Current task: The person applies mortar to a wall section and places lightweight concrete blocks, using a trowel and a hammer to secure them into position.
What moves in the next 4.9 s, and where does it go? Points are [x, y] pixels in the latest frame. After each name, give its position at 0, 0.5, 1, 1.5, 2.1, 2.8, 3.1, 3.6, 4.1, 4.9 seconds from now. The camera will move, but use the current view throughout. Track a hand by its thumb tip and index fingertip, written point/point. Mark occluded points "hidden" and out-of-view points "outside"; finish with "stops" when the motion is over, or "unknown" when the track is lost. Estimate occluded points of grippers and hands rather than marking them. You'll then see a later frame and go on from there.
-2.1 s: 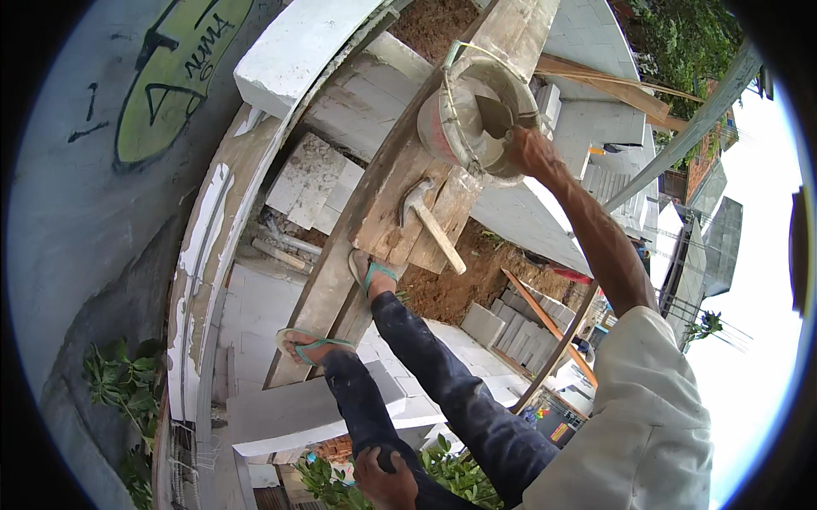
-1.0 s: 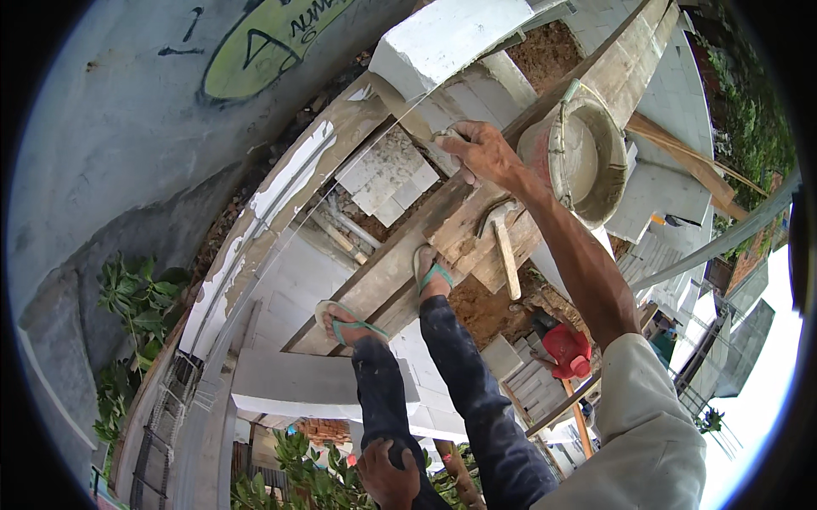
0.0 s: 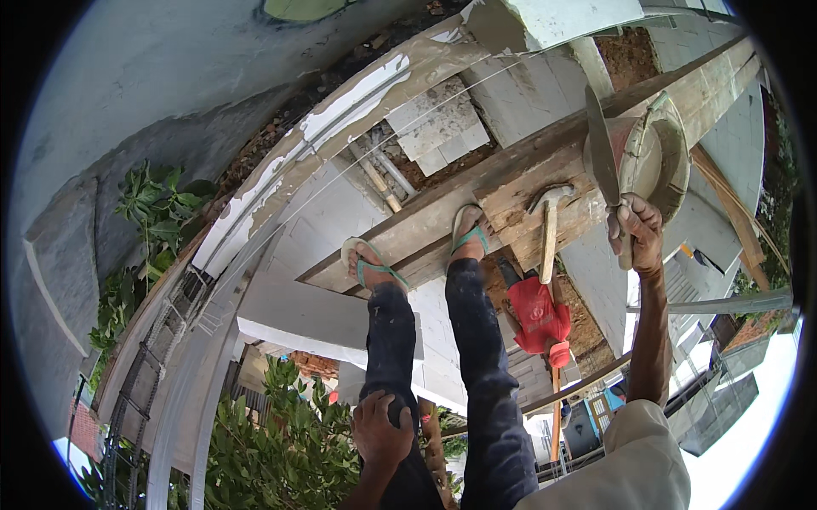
wooden-handled trowel: [609, 181] [676, 200] [661, 199] [622, 257] stops
orange tape measure: [698, 245] [698, 245] [698, 245] [698, 245] [664, 260] [601, 284] [490, 223] [366, 235] [435, 202] [542, 208]
left hand: [406, 413]/[392, 399] [413, 398]/[401, 385] [410, 305]/[397, 284] [453, 161]/[443, 153] [438, 192]/[434, 188] [394, 236]/[403, 227] [381, 237]/[395, 228] [366, 216]/[359, 212] [265, 250]/[269, 237] [248, 270]/[254, 255]
right hand: [624, 207]/[612, 208] [655, 235]/[667, 227] [655, 221]/[655, 223] [618, 214]/[624, 213] [628, 218]/[642, 216] [592, 244]/[606, 227] [491, 248]/[494, 211] [381, 227]/[367, 191] [474, 160]/[457, 145] [575, 125]/[577, 108]

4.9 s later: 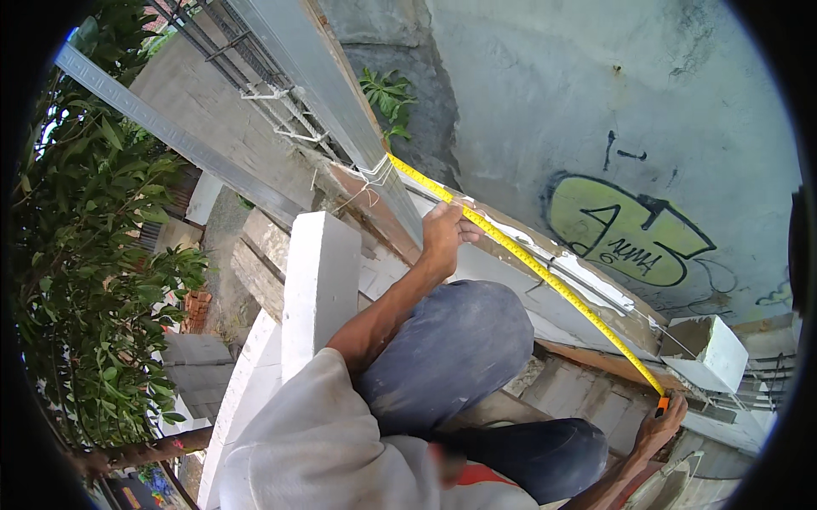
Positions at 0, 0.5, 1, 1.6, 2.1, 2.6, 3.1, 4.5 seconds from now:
orange tape measure: [661, 405] [669, 404] [683, 379] [676, 399] [683, 382] [685, 378] [687, 380] [569, 476]
left hand: [457, 199]/[469, 206] [442, 198]/[454, 201] [426, 165]/[433, 167] [440, 147]/[445, 149] [442, 142]/[447, 144] [442, 141]/[446, 143] [448, 142]/[453, 143] [552, 325]/[540, 336]
right hand: [661, 409]/[677, 394] [668, 407]/[687, 391] [673, 385]/[690, 369] [671, 406]/[685, 393] [684, 391]/[696, 381] [688, 389]/[693, 385] [691, 390]/[696, 386] [559, 478]/[576, 466]

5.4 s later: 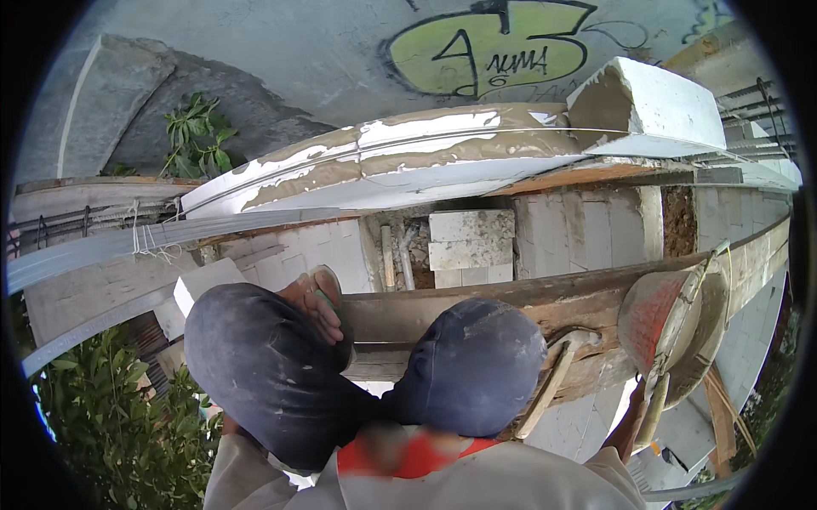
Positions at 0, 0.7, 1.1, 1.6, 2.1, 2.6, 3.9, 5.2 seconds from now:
long white concrete block: [214, 291] [228, 345] [225, 337] [227, 347] [214, 384] [187, 282] [456, 18] [480, 89]
left hand: [302, 287]/[334, 315] [267, 377]/[220, 383] [256, 365]/[226, 373] [261, 406]/[232, 390] [220, 465]/[179, 421] outside/[43, 365] [313, 5]/outside [402, 79]/[415, 7]
right hand: [622, 372]/[623, 363] [517, 373]/[534, 322] [294, 406]/[367, 345] [338, 489]/[388, 460] outside/[370, 502] [157, 505]/[250, 416] [322, 27]/[364, 82] [443, 56]/[435, 122]

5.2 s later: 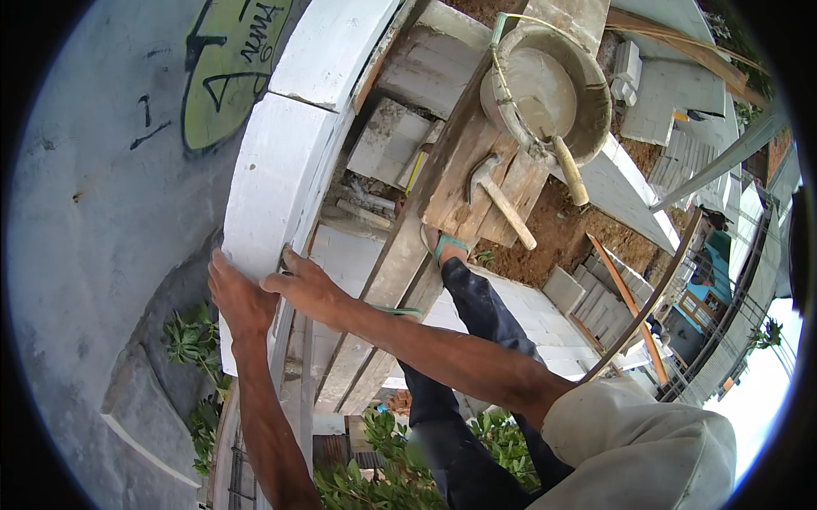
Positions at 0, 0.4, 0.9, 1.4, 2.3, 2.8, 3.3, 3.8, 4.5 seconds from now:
long white concrete block: [278, 191] [287, 184] [280, 212] [270, 316] [272, 319] [273, 311] [293, 326] [278, 241] [279, 243]
claw hammer: [500, 201] [500, 201] [503, 206] [448, 231] [278, 311] [275, 316] [283, 191] [326, 91] [346, 109]
left hand: [266, 275]/[219, 249] [275, 281]/[221, 250] [252, 317]/[219, 296] [312, 376]/[308, 368] [293, 362]/[253, 356] [292, 355]/[256, 351] [274, 382]/[257, 370] [267, 242]/[232, 229] [274, 244]/[246, 234]
right hand: [269, 282]/[293, 254] [325, 289]/[320, 253] [501, 226]/[508, 208] [501, 222]/[509, 210] [310, 355]/[280, 344] [305, 353]/[277, 356] [327, 275]/[304, 232] [356, 174]/[350, 116] [378, 176]/[371, 134]

